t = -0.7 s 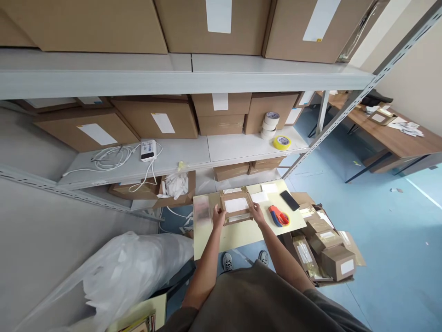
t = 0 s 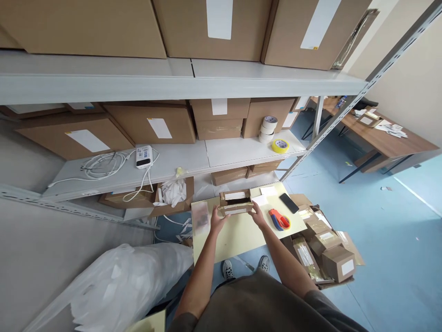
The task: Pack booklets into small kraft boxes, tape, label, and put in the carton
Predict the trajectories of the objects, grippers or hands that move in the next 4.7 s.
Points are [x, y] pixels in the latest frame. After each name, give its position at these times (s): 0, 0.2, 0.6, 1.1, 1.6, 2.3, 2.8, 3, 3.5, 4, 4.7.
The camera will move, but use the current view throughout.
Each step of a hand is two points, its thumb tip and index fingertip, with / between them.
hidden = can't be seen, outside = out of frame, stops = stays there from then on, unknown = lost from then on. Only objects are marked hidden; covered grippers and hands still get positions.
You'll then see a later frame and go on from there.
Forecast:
small kraft box: [235, 202] [234, 201] [235, 198] [235, 198] [235, 198] [235, 198] [235, 198] [235, 198] [236, 201] [240, 217] [238, 216]
left hand: [228, 215]/[220, 206] [229, 217]/[222, 207] [231, 204]/[224, 194] [275, 197]/[274, 187] [277, 199]/[273, 191] [276, 203]/[272, 196] [261, 201]/[259, 193] [242, 206]/[239, 197] [199, 222]/[196, 214] [230, 219]/[231, 206] [223, 205]/[222, 201]
right hand: [250, 212]/[251, 201] [247, 214]/[249, 202] [257, 206]/[259, 194] [297, 198]/[298, 192] [290, 199]/[291, 195] [286, 203]/[289, 195] [276, 195]/[280, 184] [261, 197]/[263, 185] [235, 212]/[231, 207] [243, 232]/[239, 230] [251, 219]/[249, 205]

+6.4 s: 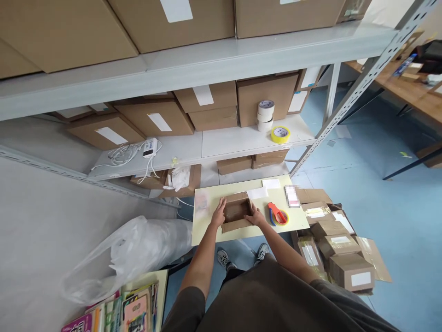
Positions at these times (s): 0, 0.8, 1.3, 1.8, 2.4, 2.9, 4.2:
booklet in translucent wrap: [202, 203] [202, 203] [203, 201] [204, 206] [237, 199] [236, 208] [235, 205]
left hand: [224, 216]/[227, 198] [205, 207]/[204, 197] unknown
right hand: [246, 216]/[253, 203] [216, 204]/[219, 194] [202, 215]/[204, 204] [202, 204]/[202, 202] [240, 197]/[235, 192] [244, 201]/[241, 193] [242, 216]/[242, 203]

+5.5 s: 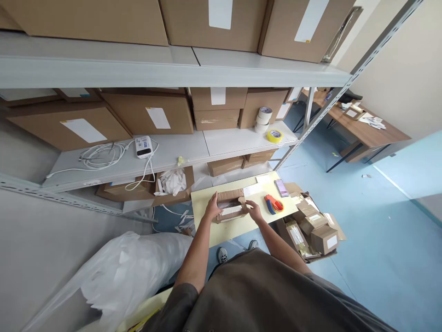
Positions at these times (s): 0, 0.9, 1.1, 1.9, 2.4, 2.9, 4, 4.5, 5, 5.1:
small kraft box: [231, 207] [236, 208] [245, 206] [253, 206] [251, 209] stops
orange and blue tape dispenser: [274, 204] [274, 204] [271, 199] [269, 201] [257, 204] [257, 205] [264, 203] [261, 202] [259, 204] [257, 205]
left hand: [221, 210]/[217, 193] [226, 206]/[224, 204] [236, 206]/[233, 204] [243, 207]/[240, 205] [242, 207]/[241, 205] [253, 198]/[252, 199] [230, 198]/[231, 199] unknown
right hand: [245, 208]/[244, 202] [252, 207]/[252, 196] [272, 200]/[271, 192] [271, 203]/[270, 200] [264, 208]/[262, 204] [263, 209]/[259, 206] [271, 205]/[270, 203] [266, 204]/[267, 202] stops

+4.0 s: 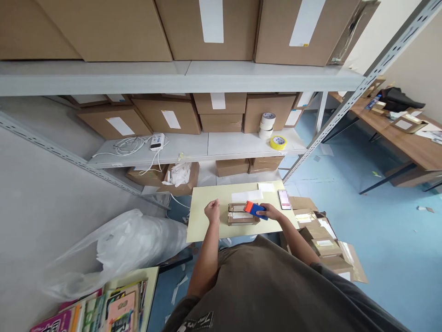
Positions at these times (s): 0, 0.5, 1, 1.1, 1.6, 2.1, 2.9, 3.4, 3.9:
small kraft box: [241, 214] [241, 214] [241, 214] [241, 214] [244, 213] [245, 211] [219, 212] [244, 216] [240, 212]
orange and blue tape dispenser: [256, 210] [254, 209] [251, 211] [250, 211] [249, 209] [280, 209] [227, 207] [252, 212] [272, 215]
right hand: [256, 213]/[258, 211] [253, 212]/[257, 209] [251, 213]/[254, 211] [251, 214]/[254, 211] [246, 213]/[251, 209] [276, 211]/[283, 209] [221, 209]/[230, 207] [248, 214]/[256, 212] [269, 216]/[276, 218]

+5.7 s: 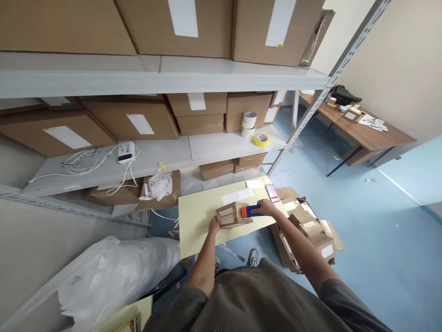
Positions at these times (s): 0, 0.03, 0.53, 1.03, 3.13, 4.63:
small kraft box: [231, 216] [228, 216] [223, 215] [227, 214] [214, 211] [211, 210]
orange and blue tape dispenser: [252, 211] [248, 211] [226, 211] [262, 207] [260, 212] [260, 212]
white shipping label: [229, 198] [229, 198] [229, 198] [229, 198] [229, 198] [239, 195]
left hand: [219, 214]/[219, 216] [216, 215]/[217, 216] [213, 209]/[217, 211] [218, 208]/[220, 211] [207, 223]/[205, 219] [236, 194]/[235, 196]
right hand: [252, 212]/[258, 210] [248, 212]/[254, 210] [224, 213]/[230, 207] [256, 201]/[259, 199] [222, 219]/[220, 217] [244, 198]/[242, 192]

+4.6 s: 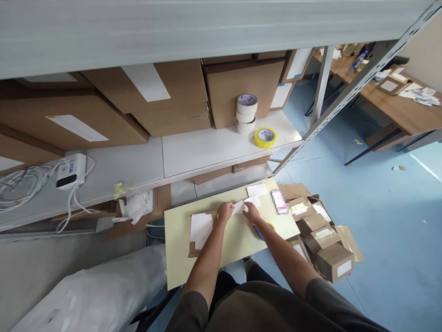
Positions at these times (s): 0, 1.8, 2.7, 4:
white shipping label: [238, 207] [268, 200] [216, 214] [239, 229]
right hand: [244, 212]/[243, 202] [282, 204]/[283, 204] [239, 232]/[237, 231] [246, 230]/[245, 231]

